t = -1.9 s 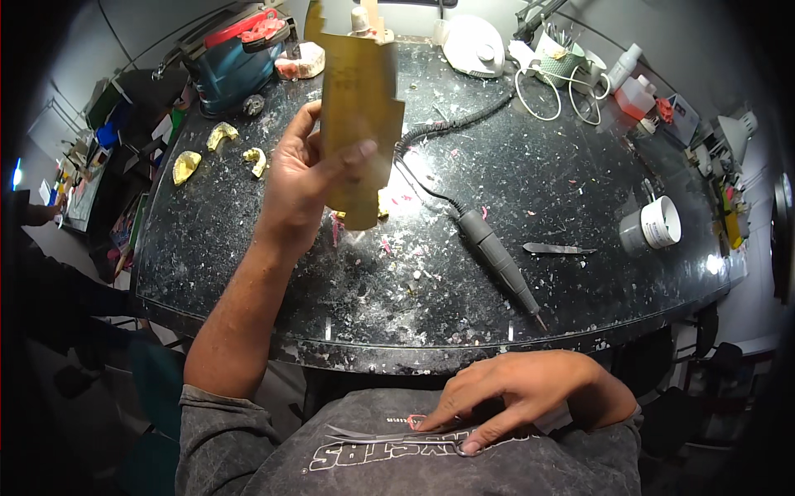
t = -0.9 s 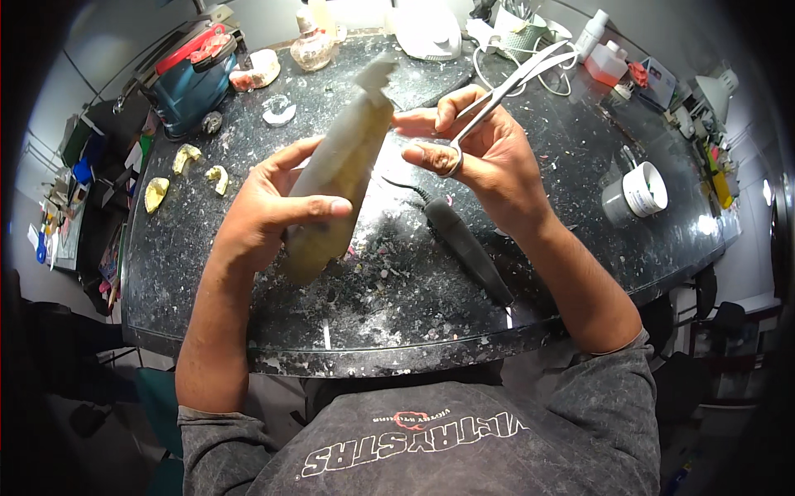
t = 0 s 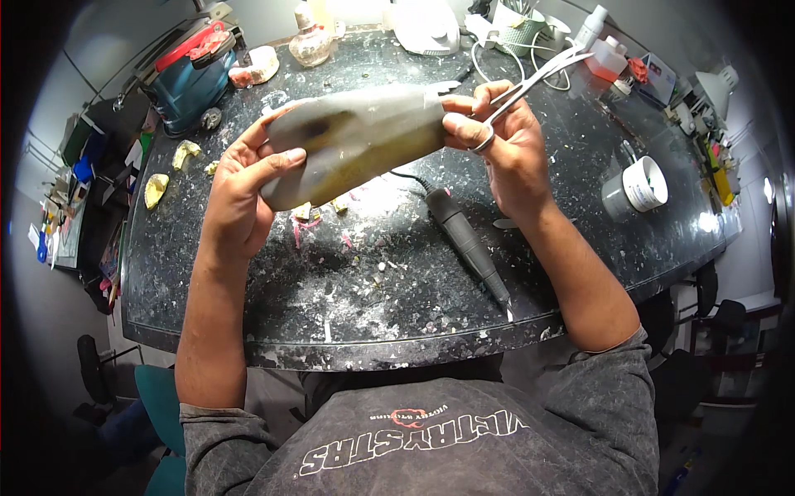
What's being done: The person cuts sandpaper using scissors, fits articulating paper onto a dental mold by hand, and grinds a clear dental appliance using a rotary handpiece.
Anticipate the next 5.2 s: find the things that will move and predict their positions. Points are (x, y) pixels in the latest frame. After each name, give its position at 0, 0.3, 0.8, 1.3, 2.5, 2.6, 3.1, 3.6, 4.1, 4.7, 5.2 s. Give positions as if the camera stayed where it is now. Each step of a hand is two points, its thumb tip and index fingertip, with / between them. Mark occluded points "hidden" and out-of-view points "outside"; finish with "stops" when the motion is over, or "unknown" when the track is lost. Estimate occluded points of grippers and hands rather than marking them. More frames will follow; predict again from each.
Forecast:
grey and yellow sandpaper sheet: (356, 139) (356, 130) (396, 138) (407, 142) (281, 87) (309, 102) (376, 126) (366, 141) (353, 133) (346, 114) (339, 144)
metal scissors: (522, 92) (521, 99) (548, 99) (507, 105) (426, 147) (451, 118) (498, 111) (523, 104) (510, 112) (502, 111) (498, 100)
left hand: (298, 153)/(303, 107) (252, 111)/(320, 106) (340, 174)/(354, 154) (328, 175)/(373, 169) (277, 144)/(280, 105) (295, 165)/(313, 120) (351, 176)/(348, 133) (302, 168)/(310, 133) (298, 154)/(291, 101) (298, 148)/(318, 119) (303, 162)/(316, 130)
right hand: (451, 122)/(476, 103) (458, 121)/(482, 109) (485, 99)/(504, 98) (485, 88)/(494, 82) (383, 211)/(383, 191) (398, 186)/(387, 164) (419, 163)/(431, 160) (450, 134)/(443, 123) (433, 145)/(442, 144) (433, 142)/(437, 142) (453, 116)/(437, 113)

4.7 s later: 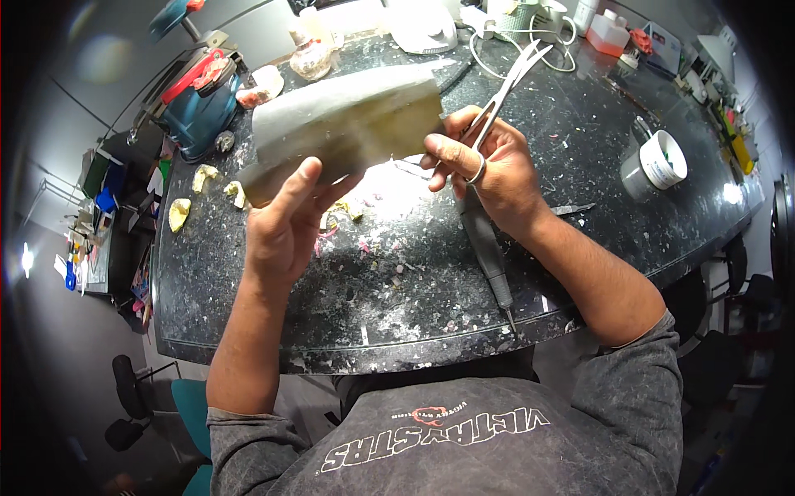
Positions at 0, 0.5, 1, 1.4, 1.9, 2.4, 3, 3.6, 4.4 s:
grey and yellow sandpaper sheet: (345, 126) (343, 156) (374, 236) (380, 128) (356, 122) (319, 209) (276, 163) (286, 170) (288, 168)
metal scissors: (499, 102) (493, 91) (468, 120) (501, 127) (509, 114) (491, 132) (403, 215) (396, 217) (396, 217)
left hand: (303, 164)/(320, 134) (311, 177)/(320, 145) (348, 228)/(354, 199) (365, 258)/(354, 146) (283, 168)/(302, 140) (369, 211)/(388, 174) (286, 176)/(328, 170) (323, 174)/(350, 187) (320, 174)/(344, 166)
right hand: (434, 142)/(439, 142) (449, 115)/(437, 113) (414, 196)/(406, 181) (446, 137)/(440, 132) (430, 164)/(414, 133) (406, 209)/(423, 213) (381, 298)/(377, 224) (376, 306)/(383, 233) (377, 307)/(383, 235)

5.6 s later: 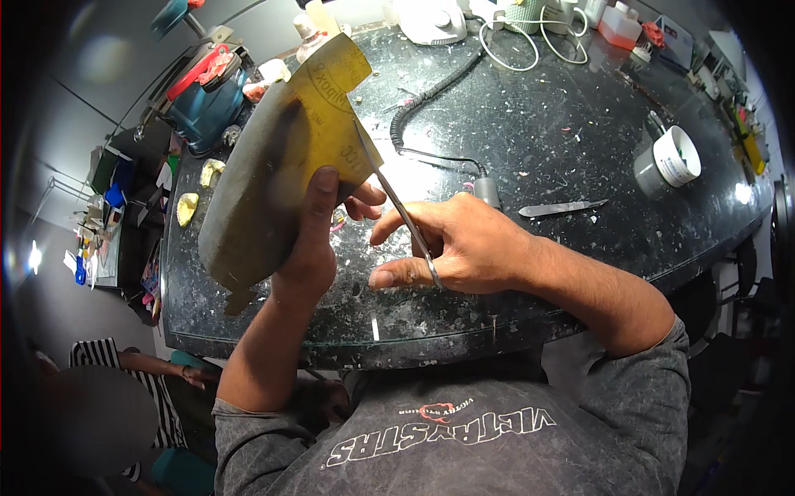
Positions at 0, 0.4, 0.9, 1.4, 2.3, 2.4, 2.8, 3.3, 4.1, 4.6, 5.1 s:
grey and yellow sandpaper sheet: (291, 161) (288, 164) (292, 164) (305, 171) (302, 167) (300, 168) (303, 167) (303, 167) (302, 167) (303, 166) (296, 151)
metal scissors: (396, 202) (394, 200) (397, 200) (404, 200) (403, 190) (402, 190) (401, 190) (402, 195) (402, 191) (402, 190) (458, 237)
left hand: (322, 168)/(362, 174) (319, 170)/(357, 173) (321, 172)/(355, 174) (343, 186)/(373, 189) (337, 183)/(372, 190) (336, 185)/(368, 188) (337, 185)/(373, 193) (336, 185)/(372, 191) (339, 190)/(374, 191) (338, 188)/(377, 195) (269, 163)/(280, 185)
right hand: (379, 287)/(395, 241) (377, 281)/(402, 251) (379, 291)/(402, 252) (385, 290)/(409, 256) (392, 267)/(404, 251) (393, 268)/(405, 251) (392, 255)/(399, 247) (393, 277)/(404, 264) (389, 269)/(410, 260) (390, 253)/(414, 262) (466, 338)/(448, 300)

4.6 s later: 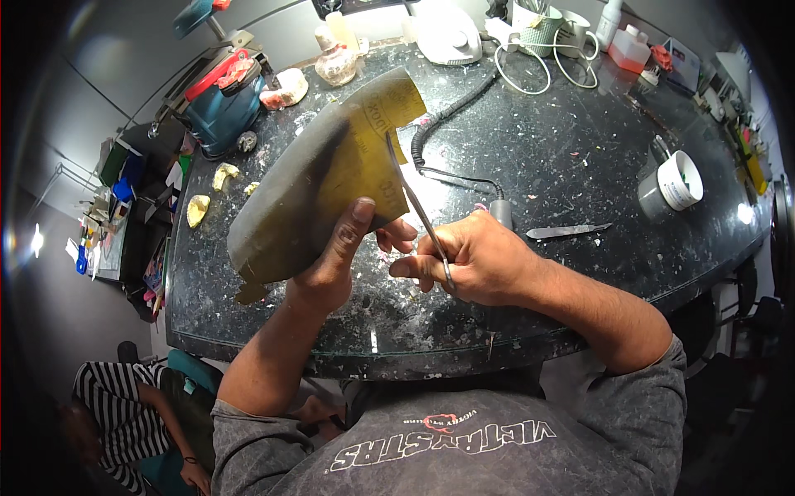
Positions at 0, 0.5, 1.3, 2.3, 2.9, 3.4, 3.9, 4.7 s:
grey and yellow sandpaper sheet: (323, 180) (318, 164) (332, 179) (326, 184) (325, 173) (327, 157) (341, 154) (401, 12)
metal scissors: (416, 208) (467, 257) (441, 243) (438, 251) (476, 248) (536, 123) (513, 132) (503, 134)
left hand: (357, 203)/(393, 212) (288, 173)/(298, 197) (289, 192)/(309, 205) (283, 197)/(299, 215) (295, 189)/(308, 201) (306, 170)/(328, 190) (327, 164)/(349, 187) (361, 15)/(390, 26)
right hand: (402, 268)/(424, 278) (474, 352)/(456, 316) (458, 324)/(484, 304) (455, 336)/(497, 316) (497, 332)/(487, 291) (555, 164)/(562, 126) (538, 160)/(547, 138) (511, 98)/(510, 94)

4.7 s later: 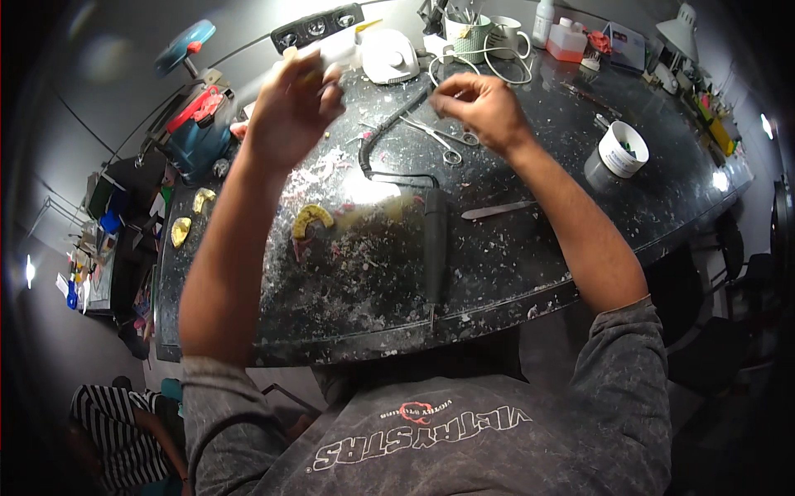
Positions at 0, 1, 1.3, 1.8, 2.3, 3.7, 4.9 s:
grey and yellow sandpaper sheet: (333, 47) (325, 99) stops
left hand: (304, 54)/(326, 60) (377, 193)/(375, 172) (377, 194)/(374, 172) (374, 195)/(372, 172) (378, 197)/(377, 177) (374, 191)/(376, 190) (377, 193)/(377, 191)
right hand: (434, 103)/(435, 100) (391, 183)/(391, 170) (391, 181)/(385, 163) (390, 180)/(388, 166) (394, 182)/(391, 175) (395, 168)/(391, 170) (391, 172)/(393, 174)

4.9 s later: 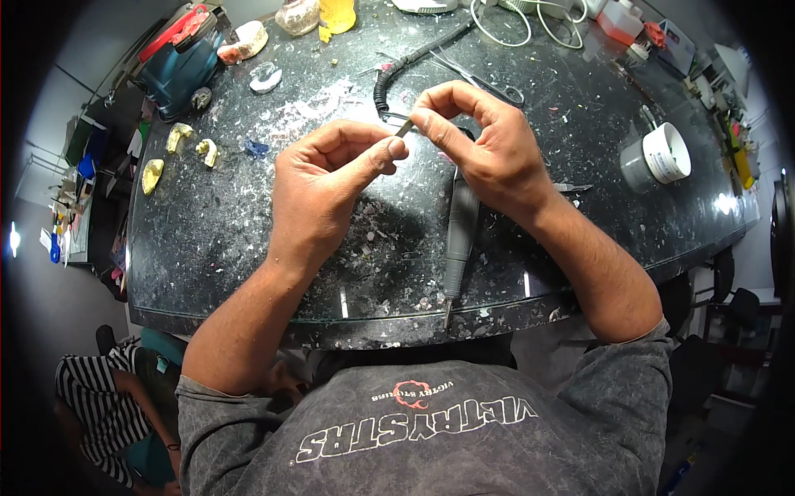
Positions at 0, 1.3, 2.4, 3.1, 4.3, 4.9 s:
small sandpaper strip: (404, 129) (394, 132) (388, 117) (393, 115) (383, 123) (383, 119)
left hand: (399, 145)/(396, 141) (380, 136)/(392, 128) (379, 130)/(376, 122) (376, 127)/(381, 124) (377, 132)/(381, 128) (376, 136)/(381, 121)
right hand: (420, 119)/(420, 121) (417, 151)/(407, 135) (406, 119)/(403, 114) (413, 119)/(409, 111) (408, 133)/(405, 124) (410, 140)/(399, 126)

